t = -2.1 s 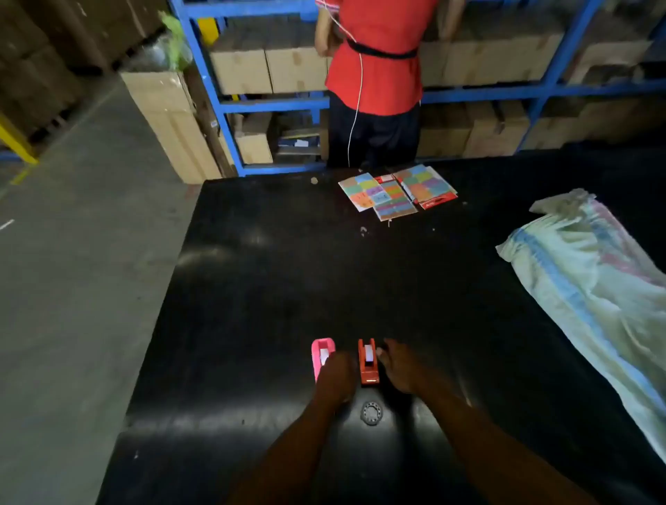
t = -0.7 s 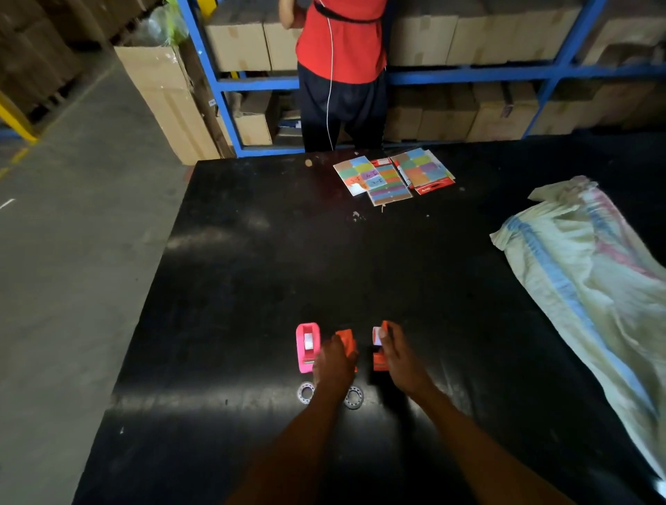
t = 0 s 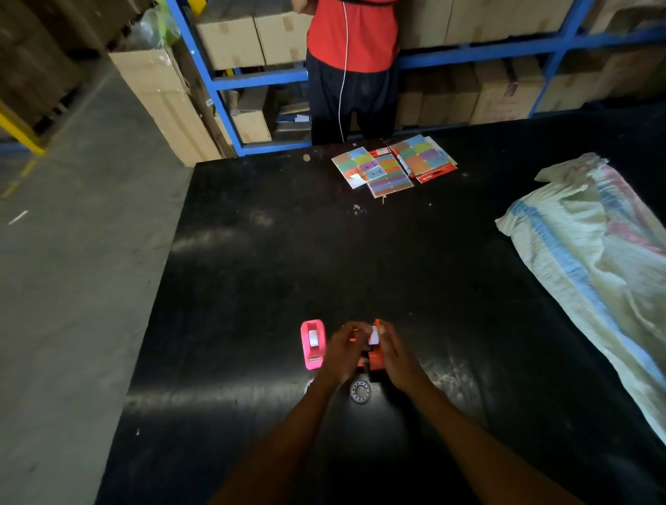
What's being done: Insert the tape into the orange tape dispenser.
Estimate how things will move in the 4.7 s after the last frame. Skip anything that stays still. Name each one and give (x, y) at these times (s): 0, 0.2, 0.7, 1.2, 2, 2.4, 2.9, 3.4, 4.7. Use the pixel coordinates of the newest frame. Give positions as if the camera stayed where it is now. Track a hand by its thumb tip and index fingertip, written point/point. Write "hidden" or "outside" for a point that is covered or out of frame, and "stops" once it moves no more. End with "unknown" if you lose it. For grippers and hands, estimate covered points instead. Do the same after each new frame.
orange tape dispenser half with spindle: (377, 350) (370, 352) (395, 362) (385, 385) (366, 405) (357, 402) (371, 378) (399, 354) (356, 368)
orange tape dispenser cover half: (358, 354) (358, 354) (358, 354) (358, 354) (358, 354) (358, 354) (334, 350) (383, 346) (343, 373)
clear tape roll: (360, 392) (360, 392) (360, 392) (360, 392) (351, 379) (355, 377) (368, 358) (397, 339) (356, 339)
thin white tape roll: (374, 335) (364, 338) (375, 401) hidden hidden hidden (379, 396) stops
left hand: (367, 330)/(372, 332) (356, 334)/(361, 335) (378, 405)/(376, 394) (366, 419)/(350, 387) (356, 402)/(354, 378) (349, 372)/(356, 371) (340, 360)/(329, 339) (384, 345)/(379, 336) (349, 356)/(343, 348)
right hand: (379, 328)/(373, 319) (373, 331)/(366, 322) (401, 344)/(400, 332) (387, 360)/(385, 352) (361, 376)/(354, 364) (359, 379)/(351, 366) (376, 355)/(372, 345) (405, 333)/(398, 326) (361, 334)/(350, 335)

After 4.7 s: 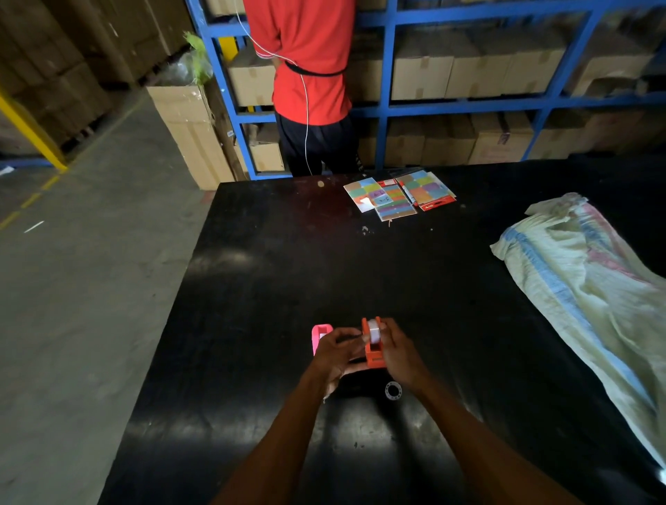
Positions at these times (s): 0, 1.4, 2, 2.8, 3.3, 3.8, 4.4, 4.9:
orange tape dispenser half with spindle: (377, 347) (366, 330) stops
orange tape dispenser cover half: (367, 344) (357, 332) stops
left hand: (369, 339)/(363, 335) (365, 352)/(366, 331) (375, 364)/(365, 348) (377, 352)/(359, 319) (379, 354)/(359, 320) (380, 349)/(357, 317) (377, 353)/(355, 317) (379, 355)/(357, 318)
right hand: (379, 324)/(369, 325) (368, 328)/(364, 322) (370, 333)/(366, 331) (365, 333)/(363, 329) (365, 326)/(366, 327) (363, 334)/(363, 323) (366, 335)/(365, 323) (365, 325)/(365, 325)

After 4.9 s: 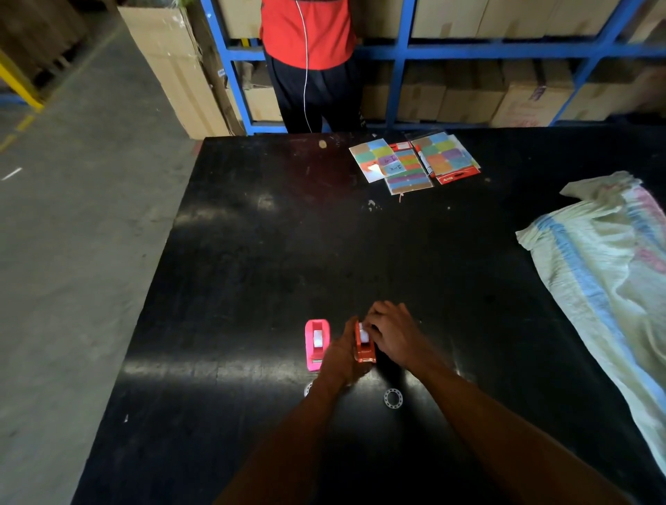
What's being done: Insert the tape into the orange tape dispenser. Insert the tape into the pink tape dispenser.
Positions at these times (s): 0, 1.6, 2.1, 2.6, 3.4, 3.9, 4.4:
orange tape dispenser half with spindle: (366, 346) (368, 344) (368, 344) (368, 344) (383, 329) stops
orange tape dispenser cover half: (358, 343) (359, 343) (359, 343) (359, 343) (371, 330) stops
pink tape dispenser: (317, 345) (317, 345) (317, 345) (317, 345) (317, 345) (317, 352) (303, 344)
left hand: (380, 362)/(356, 316) (366, 323)/(362, 331) unknown
right hand: (366, 327)/(366, 326) (368, 374)/(365, 365) (376, 367)/(371, 365) (377, 373)/(371, 371) (398, 356)/(394, 355) (328, 343)/(326, 323) (319, 347)/(317, 330)

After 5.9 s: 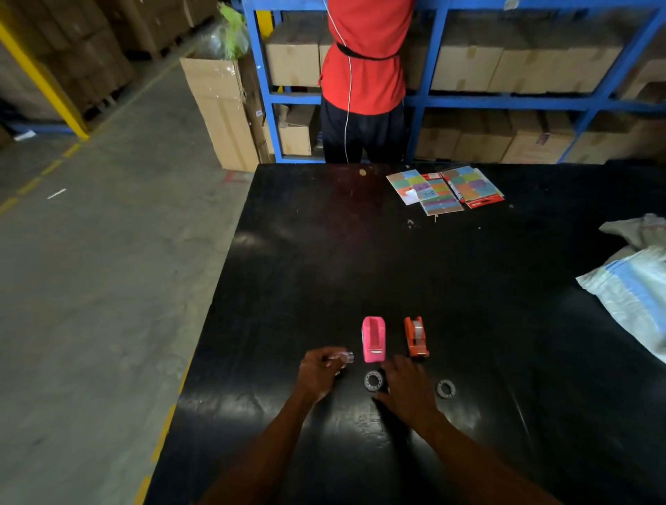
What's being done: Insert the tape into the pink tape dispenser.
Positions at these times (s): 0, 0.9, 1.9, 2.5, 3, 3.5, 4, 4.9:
pink tape dispenser: (374, 339) (374, 339) (374, 339) (374, 339) (374, 339) (374, 339) (362, 321) (366, 318)
clear tape roll: (374, 381) (359, 364) (361, 356) (357, 360) (359, 364) (377, 340) (369, 330) (372, 335)
small clear tape spindle: (346, 357) (344, 362) (351, 358) (352, 363) (356, 367) hidden hidden hidden
left hand: (343, 360)/(345, 356) (343, 365)/(345, 362) (355, 362)/(358, 357) (350, 364)/(354, 361) (353, 369)/(355, 366) (355, 362)/(354, 350) (363, 342)/(355, 309) (370, 339)/(364, 314)
right hand: (372, 396)/(380, 366) (359, 369)/(355, 356) (357, 364)/(359, 347) (356, 373)/(352, 354) (357, 373)/(354, 361) (380, 348)/(376, 329) (367, 328)/(366, 317) (374, 329)/(374, 331)

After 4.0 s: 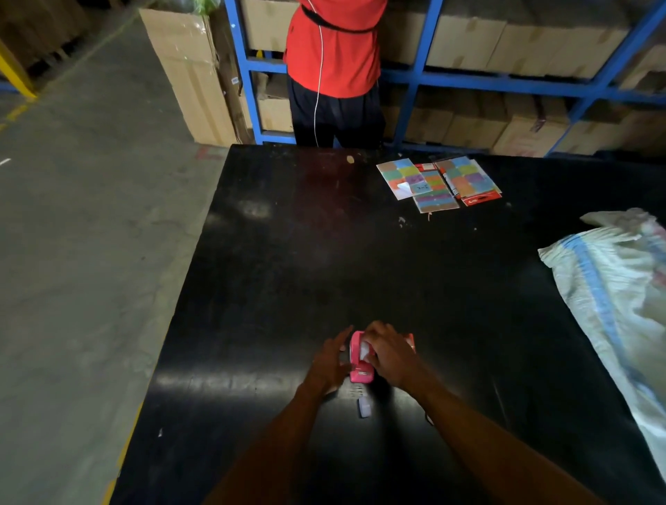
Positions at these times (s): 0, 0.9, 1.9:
left hand: (359, 369)/(351, 330) (368, 368)/(360, 337) (368, 375)/(361, 341)
right hand: (364, 354)/(363, 341) (372, 355)/(371, 356) (377, 390)/(374, 386)

